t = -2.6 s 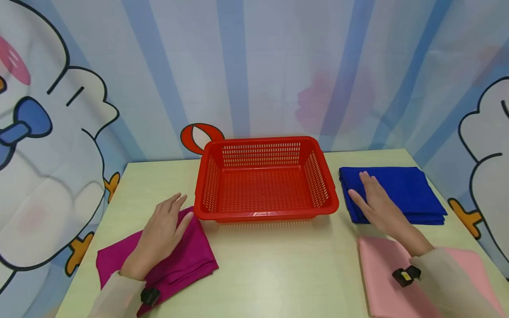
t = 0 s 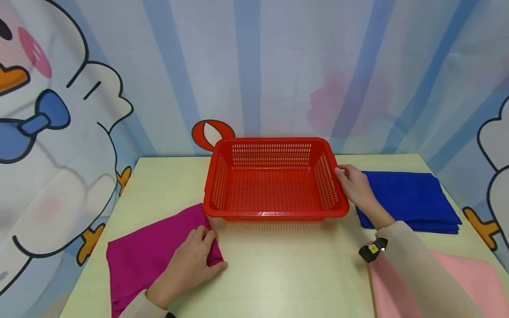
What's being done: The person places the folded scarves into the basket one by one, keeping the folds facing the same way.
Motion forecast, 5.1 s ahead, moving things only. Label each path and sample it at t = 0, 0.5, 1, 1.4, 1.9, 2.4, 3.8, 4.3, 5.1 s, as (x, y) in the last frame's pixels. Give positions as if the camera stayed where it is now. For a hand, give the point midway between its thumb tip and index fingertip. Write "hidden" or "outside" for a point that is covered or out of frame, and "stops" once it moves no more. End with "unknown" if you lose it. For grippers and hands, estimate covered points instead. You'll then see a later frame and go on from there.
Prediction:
left hand: (224, 245) (222, 249) (219, 250) (218, 247) (218, 246) (218, 246) (216, 246) (216, 250) (215, 253)

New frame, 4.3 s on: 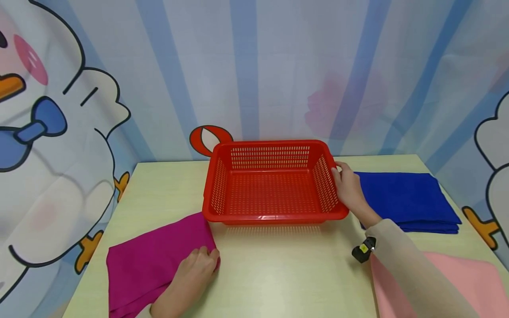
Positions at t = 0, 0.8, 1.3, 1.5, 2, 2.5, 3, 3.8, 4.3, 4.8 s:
folded magenta scarf: (162, 265) (163, 268) (163, 270) (163, 271) (165, 272) (166, 272) (168, 273) (175, 276) (178, 276) (183, 276)
left hand: (216, 255) (215, 258) (216, 262) (216, 264) (220, 275) (223, 279) (225, 283) (234, 290) (237, 290) (242, 290)

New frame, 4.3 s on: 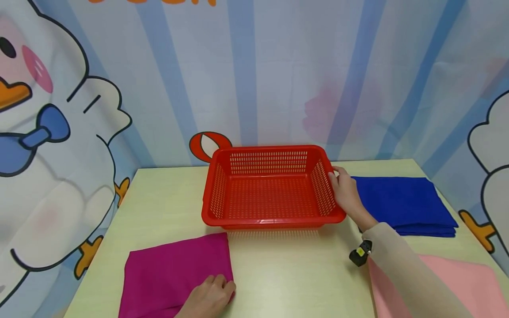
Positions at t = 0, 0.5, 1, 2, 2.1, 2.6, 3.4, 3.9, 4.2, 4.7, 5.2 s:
folded magenta scarf: (177, 280) (182, 280) (185, 280) (196, 280) (197, 280) (203, 280) (211, 280) (217, 280) (220, 280) (223, 281) (229, 280)
left hand: (236, 294) (241, 293) (244, 292) (252, 289) (254, 291) (257, 288) (269, 297) (274, 300) (277, 300) (279, 301) (285, 302)

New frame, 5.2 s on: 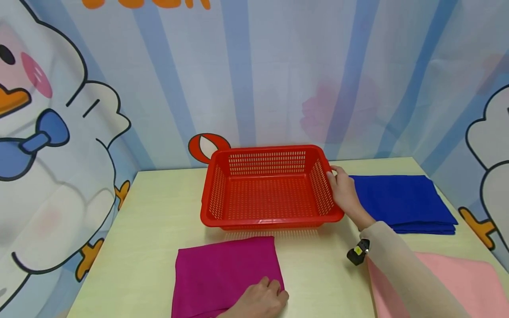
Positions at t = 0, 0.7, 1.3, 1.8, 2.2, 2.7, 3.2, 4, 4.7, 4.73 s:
folded magenta scarf: (229, 281) (234, 280) (239, 281) (244, 282) (247, 282) (251, 281) (255, 282) (264, 282) (269, 284) (269, 284)
left hand: (286, 301) (289, 301) (294, 301) (298, 301) (303, 306) (306, 306) (310, 305) (319, 312) (324, 316) (324, 316)

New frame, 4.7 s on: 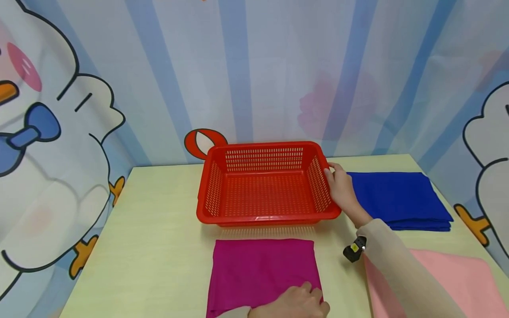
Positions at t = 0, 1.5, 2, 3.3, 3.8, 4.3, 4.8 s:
left hand: (321, 313) (324, 308) (326, 309) (314, 289) (300, 273) (281, 258) (269, 250)
right hand: (320, 165) (320, 165) (320, 165) (324, 166) (331, 174) (332, 184) (332, 193)

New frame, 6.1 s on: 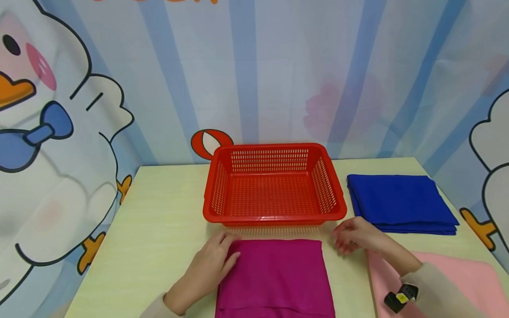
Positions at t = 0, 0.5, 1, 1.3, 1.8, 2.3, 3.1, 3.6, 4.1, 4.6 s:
left hand: (241, 240) (230, 239) (228, 248) (229, 252) (229, 257) (228, 261) stops
right hand: (326, 231) (320, 240) (315, 249) (314, 251) (314, 254) (314, 256) (315, 259) stops

